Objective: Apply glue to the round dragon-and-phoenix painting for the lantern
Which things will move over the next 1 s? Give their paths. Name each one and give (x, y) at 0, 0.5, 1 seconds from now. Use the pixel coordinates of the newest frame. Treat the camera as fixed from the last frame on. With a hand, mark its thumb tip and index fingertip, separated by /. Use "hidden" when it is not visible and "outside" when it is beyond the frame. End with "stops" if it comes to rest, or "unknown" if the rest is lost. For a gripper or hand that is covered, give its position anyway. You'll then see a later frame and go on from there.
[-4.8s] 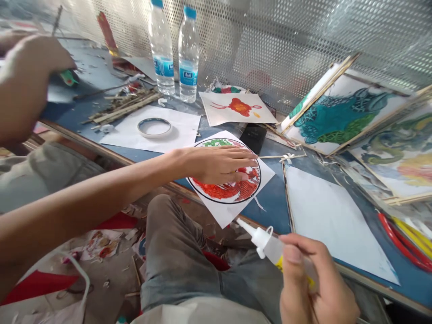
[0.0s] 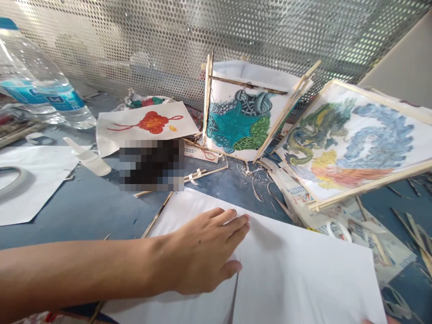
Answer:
round dragon-and-phoenix painting on white paper: (304, 274) (305, 286) (289, 290)
left hand: (244, 265)/(248, 227) (244, 252)/(250, 229) (211, 244)/(234, 231)

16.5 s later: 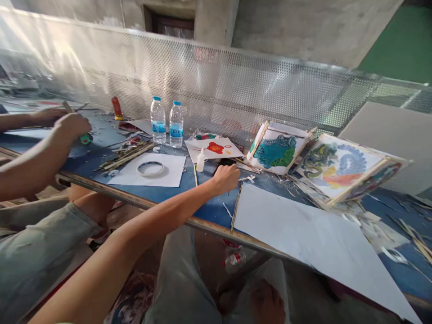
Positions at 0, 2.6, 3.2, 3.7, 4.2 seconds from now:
thin bamboo stick: (244, 178) (278, 260) (273, 282) (255, 253) (256, 263)
strip of white tape backing: (251, 178) (291, 251) (280, 270) (270, 255) (274, 265)
left hand: (238, 181)/(234, 179) (267, 279)/(261, 283) (256, 298)/(251, 302) (228, 272)/(240, 269) (227, 281)/(233, 285)
right hand: (247, 288)/(251, 277) (326, 296)/(308, 285) (282, 291)/(274, 284) (272, 274)/(266, 282) (271, 280)/(268, 251)

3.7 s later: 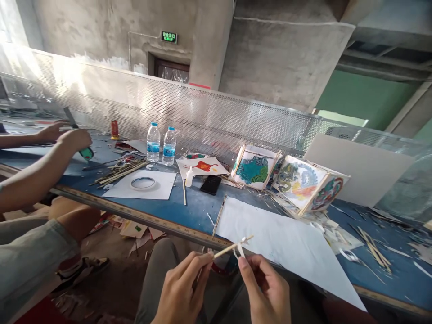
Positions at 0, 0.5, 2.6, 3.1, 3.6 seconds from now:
thin bamboo stick: (229, 248) (227, 251) hidden (230, 268) hidden
strip of white tape backing: (240, 248) (240, 251) (292, 275) (256, 289) (319, 291)
left hand: (208, 267)/(217, 261) (204, 267)/(210, 273) unknown
right hand: (239, 260)/(238, 274) (235, 257)/(238, 244) (282, 251)/(274, 244) (247, 272)/(232, 255) (301, 264)/(286, 264)

